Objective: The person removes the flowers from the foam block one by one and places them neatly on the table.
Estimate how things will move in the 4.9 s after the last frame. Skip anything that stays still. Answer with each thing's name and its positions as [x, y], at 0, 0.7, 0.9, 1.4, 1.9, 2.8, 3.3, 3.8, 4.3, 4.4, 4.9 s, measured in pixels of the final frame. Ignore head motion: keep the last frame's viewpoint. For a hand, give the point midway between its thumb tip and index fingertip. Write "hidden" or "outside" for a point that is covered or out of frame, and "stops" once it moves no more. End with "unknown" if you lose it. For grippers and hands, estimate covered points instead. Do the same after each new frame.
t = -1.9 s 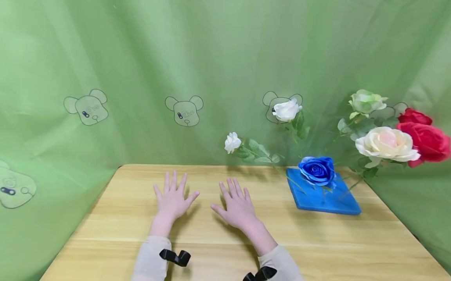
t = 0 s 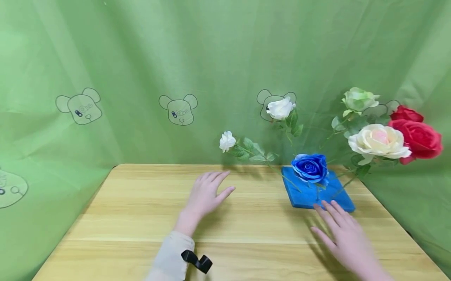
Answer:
blue rose: [311, 172] [311, 172] [311, 172] [311, 172] [311, 172] [311, 172] [310, 170] [304, 152] stops
left hand: [243, 178] [262, 169] [270, 169] [286, 171] [305, 181] [335, 200] [335, 198] [333, 192] [330, 189] stops
right hand: [321, 214] [347, 207] [347, 207] [351, 211] [350, 212] [351, 211] [351, 212] stops

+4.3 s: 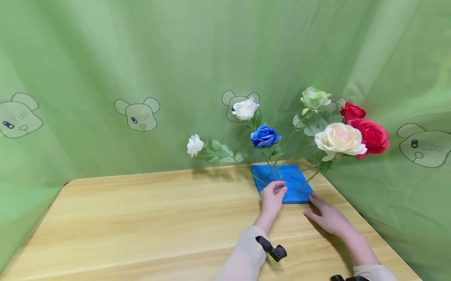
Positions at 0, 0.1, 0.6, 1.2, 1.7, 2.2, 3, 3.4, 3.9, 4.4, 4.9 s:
blue rose: [269, 150] [270, 149] [272, 149] [274, 150] [273, 152] [256, 145] [248, 149] [231, 156] [198, 163] [163, 163] [134, 167]
left hand: [296, 183] [296, 183] [294, 182] [295, 181] [295, 183] [285, 177] [261, 190] [246, 201] [217, 211] [187, 211] [161, 213]

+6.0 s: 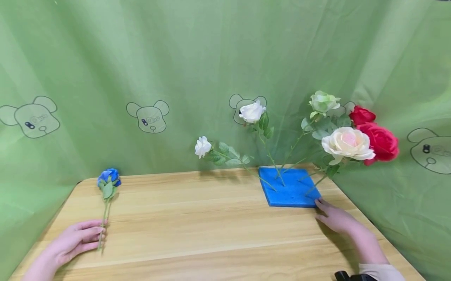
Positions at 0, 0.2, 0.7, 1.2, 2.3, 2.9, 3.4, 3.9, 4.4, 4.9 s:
blue rose: [109, 192] [103, 192] [99, 192] stops
left hand: [116, 223] [109, 225] [92, 227] [83, 227] [89, 207] [116, 199] [150, 195] [189, 189] [227, 180] [251, 169]

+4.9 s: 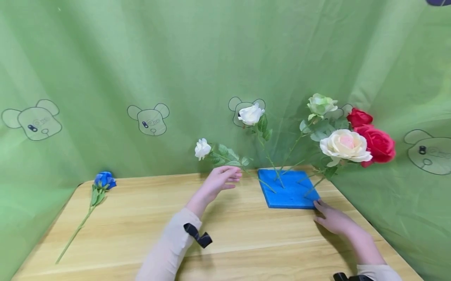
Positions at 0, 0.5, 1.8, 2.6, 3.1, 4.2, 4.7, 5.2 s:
small white rose: [228, 158] [228, 158] [228, 158] [228, 158] [228, 158] [217, 171] [210, 174] [206, 172]
left hand: [250, 170] [266, 170] [267, 181] [270, 180] [270, 180] [264, 178] [259, 181] [253, 185]

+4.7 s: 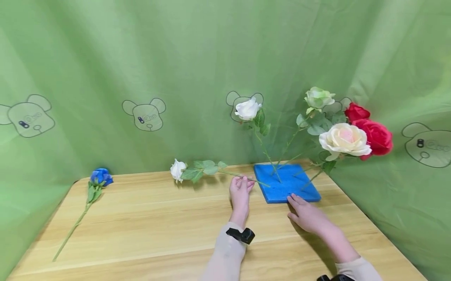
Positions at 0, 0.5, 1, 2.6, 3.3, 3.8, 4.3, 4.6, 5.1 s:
small white rose: [208, 169] [203, 168] [201, 171] [162, 188] [130, 192] [120, 197] stops
left hand: [257, 176] [251, 180] [245, 189] [173, 223] [142, 229] [130, 230] [121, 229] [116, 228] [107, 228]

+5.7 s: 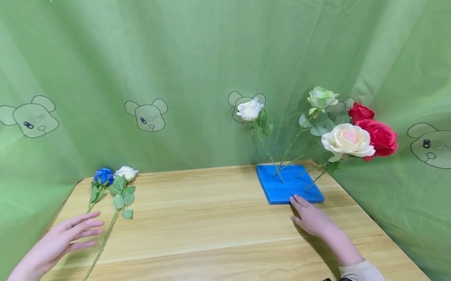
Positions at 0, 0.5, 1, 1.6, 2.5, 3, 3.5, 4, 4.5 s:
left hand: [108, 217] [136, 205] [170, 184] [221, 171] [262, 165] [275, 166] [285, 168] [291, 171] [290, 171]

